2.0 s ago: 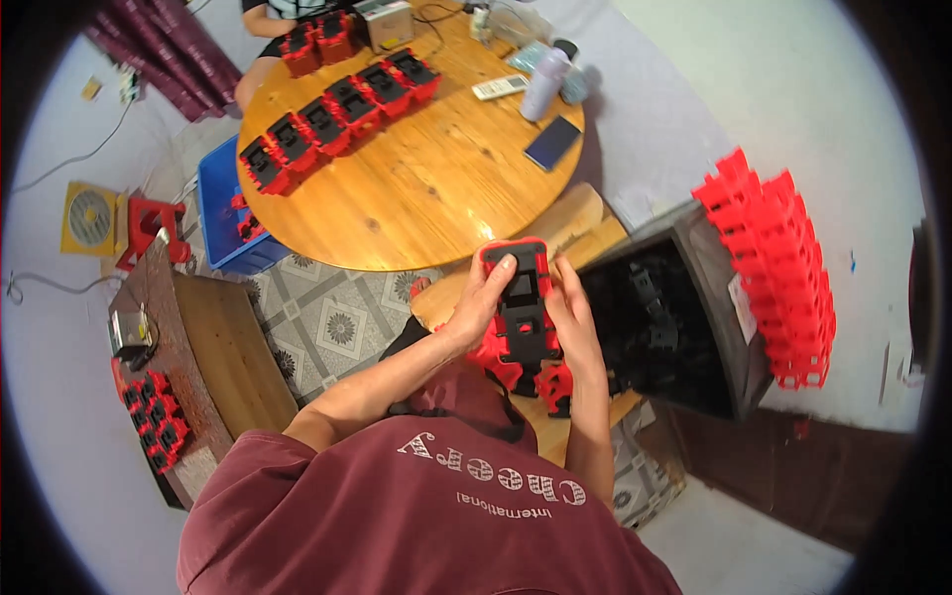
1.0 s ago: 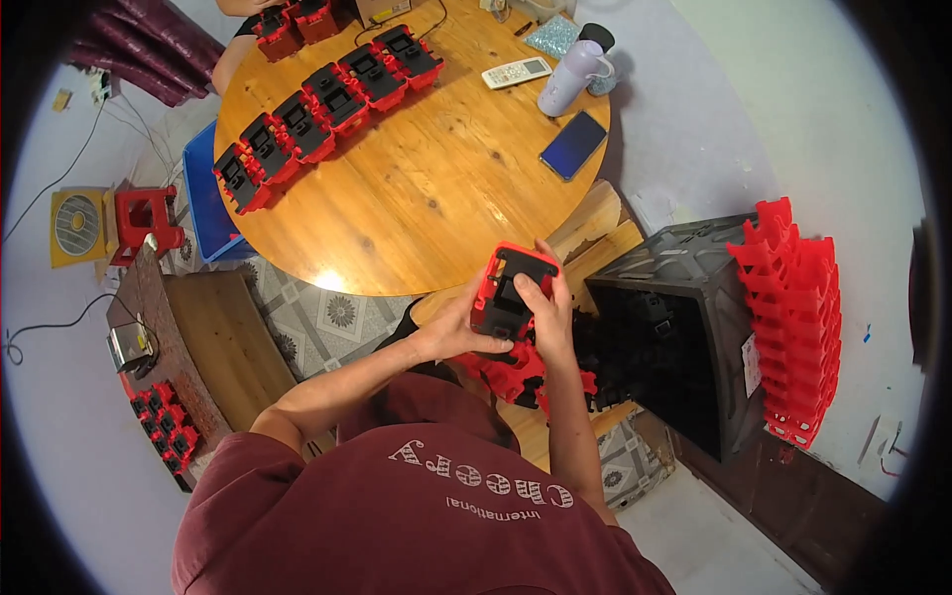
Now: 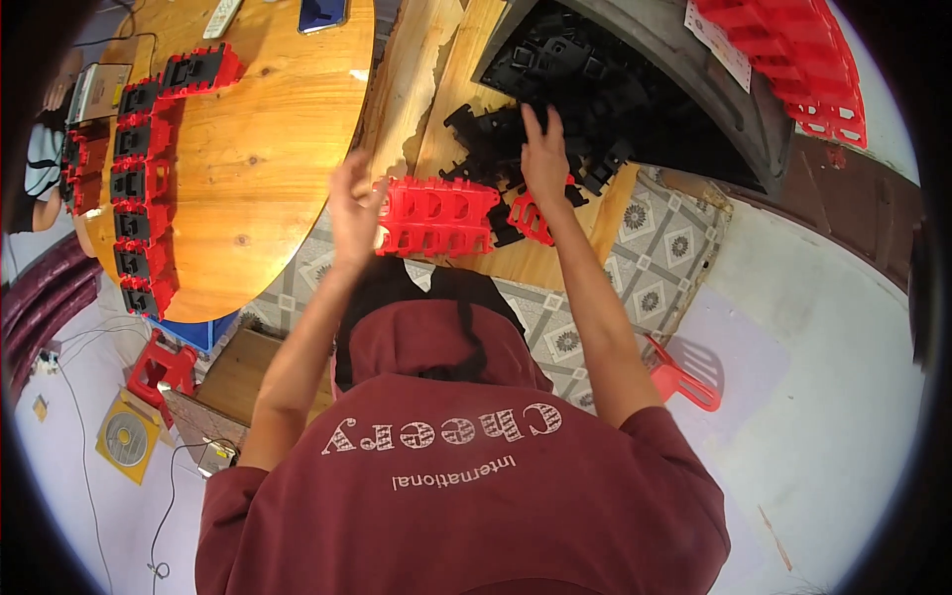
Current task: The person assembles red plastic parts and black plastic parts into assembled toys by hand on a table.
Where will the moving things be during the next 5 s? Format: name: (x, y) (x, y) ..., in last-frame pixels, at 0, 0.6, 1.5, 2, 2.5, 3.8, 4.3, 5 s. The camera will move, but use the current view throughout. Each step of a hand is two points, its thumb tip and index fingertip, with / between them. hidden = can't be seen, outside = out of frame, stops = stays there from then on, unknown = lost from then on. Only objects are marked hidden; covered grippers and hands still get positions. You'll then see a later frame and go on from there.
red plastic toy shell: (399, 216) (408, 216) (407, 211) (395, 198) (377, 217) (376, 179) (379, 203) (401, 227)
black plastic toy chassis: hidden hidden hidden hidden hidden (418, 200) (410, 241) (406, 242)
left hand: (379, 179)/(354, 154) (431, 204)/(369, 166) (434, 207)/(383, 175) (369, 204)/(367, 174) (328, 193)/(354, 174) (373, 177)/(343, 155) (326, 177)/(342, 142) (380, 215)/(352, 148)
right hand: (524, 142)/(526, 116) (515, 145)/(524, 135) (521, 206)/(540, 191) (463, 225)/(467, 204) (556, 114)/(559, 93) (422, 209)/(429, 175) (447, 266)/(434, 244) (418, 245)/(435, 176)

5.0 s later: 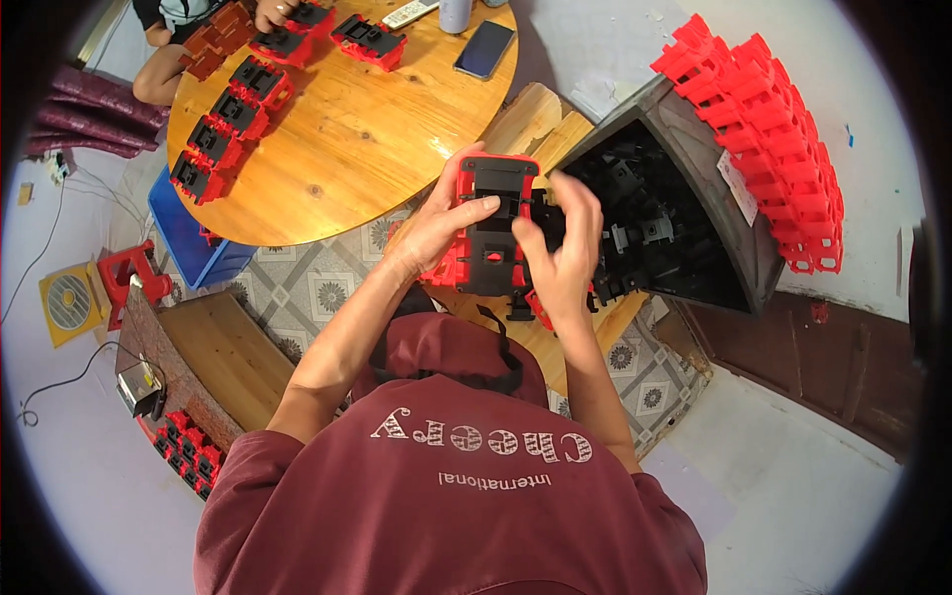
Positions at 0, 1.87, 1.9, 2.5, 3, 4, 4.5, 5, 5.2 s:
red plastic toy shell: (494, 216) (334, 85) (332, 84) (339, 79) stops
black plastic toy chassis: (494, 226) (331, 73) (329, 73) (337, 68) stops
red plastic toy shell: hidden (443, 242) (443, 242) (445, 243) (446, 263) (462, 302) (379, 204) (498, 236) (488, 226)
black plastic toy chassis: hidden hidden hidden hidden hidden hidden (566, 236) (532, 242) (525, 235)
left hand: (493, 193)/(482, 151) (331, 69)/(323, 73) (329, 72)/(312, 84) (446, 226)/(434, 194) (451, 256)/(434, 227) (452, 270)/(466, 264) (351, 193)/(381, 181) (487, 209)/(498, 193) (474, 202)/(494, 183)
right hand: (515, 220)/(544, 185) (513, 276)/(515, 271) (525, 274)/(528, 270) (544, 250)/(553, 241) (473, 258)/(486, 236) (516, 275)/(517, 262) (565, 255)/(576, 232) (534, 251)/(551, 214) (531, 239)/(542, 206)

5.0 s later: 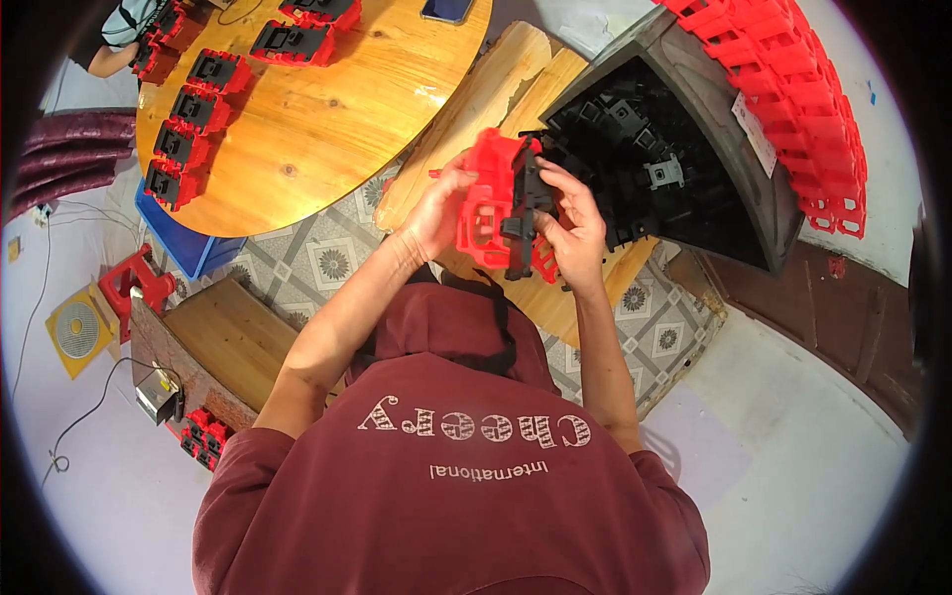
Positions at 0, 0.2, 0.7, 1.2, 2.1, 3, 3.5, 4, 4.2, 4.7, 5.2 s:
red plastic toy shell: (488, 198) (475, 189) (459, 183) (483, 135) (452, 192) (465, 223) (436, 162) (444, 181) (442, 179) (476, 184) (431, 155)
black plastic toy chassis: (525, 205) (516, 199) (494, 191) (574, 135) (495, 192) (474, 221) (445, 154) (462, 169) (457, 171) (479, 185) (432, 153)
left hand: (472, 171)/(485, 149) (455, 166)/(477, 140) (452, 159)/(444, 124) (465, 241)/(450, 166) (443, 186)/(432, 131) (455, 212)/(450, 137) (401, 114)/(418, 107) (416, 121)/(434, 112) (424, 119)/(430, 108) (468, 138)/(452, 114) (403, 116)/(395, 103)
right hand: (529, 215)/(545, 171) (523, 202)/(533, 164) (506, 224)/(497, 197) (582, 154)/(583, 132) (504, 241)/(518, 214) (497, 185)/(520, 139) (512, 195)/(516, 148) (462, 215)/(468, 182) (460, 216)/(466, 183) (491, 137)/(498, 109) (447, 201)/(459, 143)

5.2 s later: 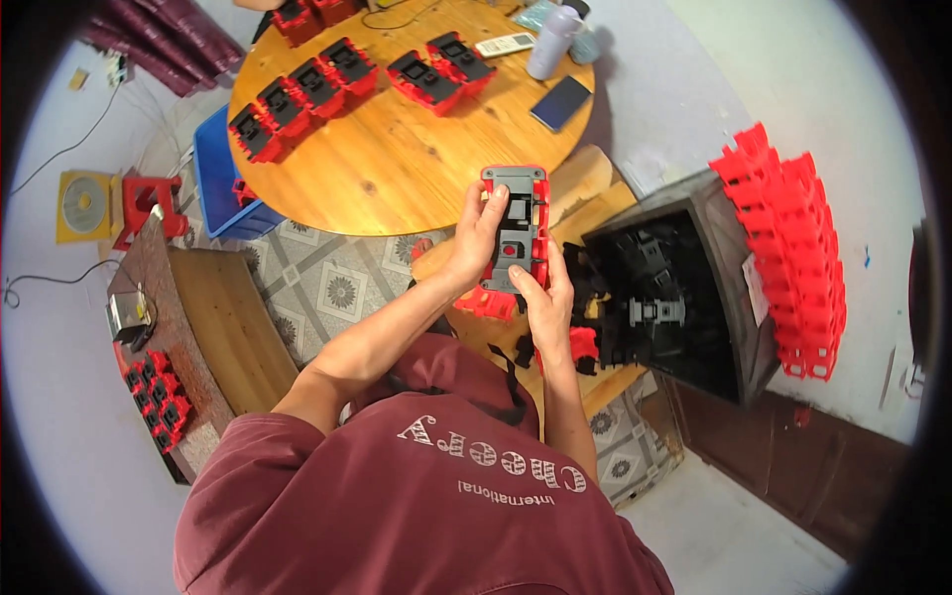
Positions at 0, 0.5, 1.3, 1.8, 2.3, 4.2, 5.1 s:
assembled red and black toy: (461, 61) (461, 61) (433, 22) stops
red plastic toy shell: (515, 231) (398, 161) (327, 81) (452, 94) (465, 70) hidden (470, 68)
black plastic toy chassis: (515, 229) (393, 157) (322, 71) (453, 83) (466, 59) hidden (473, 59)
red plastic toy shell: (483, 302) (483, 302) (483, 302) (483, 302) (483, 302) (483, 302) (519, 342)
assembled red and black toy: (254, 134) (254, 134) (254, 134) (254, 134) (255, 141) (270, 113) (270, 113)
left hand: (509, 191)/(498, 176) (417, 160)/(377, 155) (335, 74)/(307, 88) (450, 100)/(423, 110) (249, 137)/(247, 148) (304, 277)/(295, 261) (510, 341)/(540, 296)
right hand: (515, 271)/(536, 230) (461, 190)/(502, 153) (407, 74)/(427, 38) (460, 118)/(475, 105) (489, 85)/(496, 80) (498, 306)/(506, 298) (539, 346)/(530, 340)

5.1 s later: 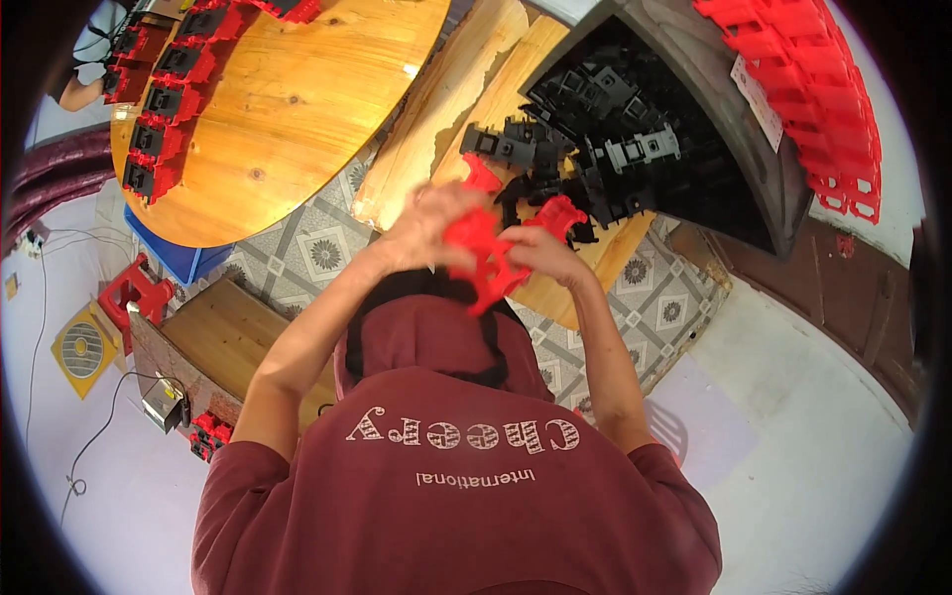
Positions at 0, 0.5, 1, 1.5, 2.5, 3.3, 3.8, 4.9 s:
red plastic toy shell: (483, 256) (421, 279) (393, 225) (384, 148) (417, 200) (416, 185) (391, 139) (263, 56)
black plastic toy chassis: hidden (486, 153) (500, 152) (478, 159) (423, 214) (419, 190) (379, 144) (251, 48)
left hand: (469, 262)/(480, 198) (417, 291)/(443, 250) (375, 203)/(395, 192) (344, 134)/(384, 121) (431, 187)/(397, 119) (410, 171)/(387, 111) (340, 123)/(358, 108) (255, 30)/(271, 20)
right hand: (508, 251)/(496, 248) (490, 161)/(495, 146) (509, 154)/(506, 152) (483, 190)/(491, 170) (448, 177)/(467, 129) (426, 231)/(436, 190) (454, 125)/(485, 69) (531, 213)/(532, 205)

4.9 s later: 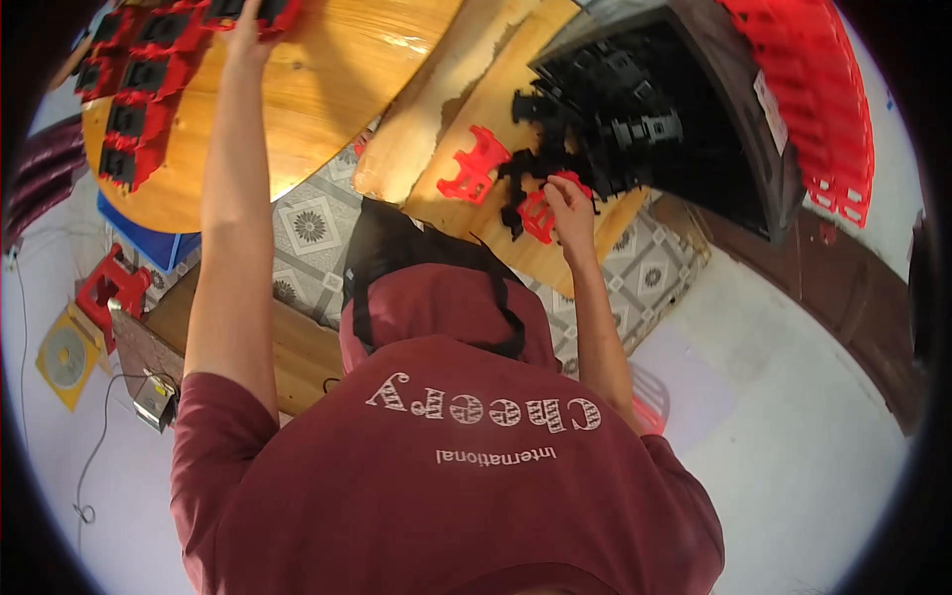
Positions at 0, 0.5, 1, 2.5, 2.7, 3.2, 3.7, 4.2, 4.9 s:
red plastic toy shell: (473, 165) (473, 165) (470, 167) (513, 203) (510, 191) (478, 221) (478, 229) (483, 160) (473, 172)
black plastic toy chassis: hidden (576, 129) (411, 175) (463, 221) (467, 236) (564, 120) (564, 191) (582, 159) (508, 188)
left hand: outside (427, 152)/(408, 122) (414, 141)/(413, 141) (479, 161)/(497, 176) (454, 140)/(504, 175) (503, 196)/(526, 192) (424, 220)/(450, 180) (434, 162)/(455, 124) (444, 182)/(471, 116)
right hand: (544, 185)/(544, 176) (572, 124)/(576, 116) (504, 173)/(507, 161) (520, 195)/(518, 172) (487, 222)/(480, 210) (565, 145)/(551, 124) (577, 210)/(553, 199) (595, 199)/(613, 183) (529, 220)/(561, 196)

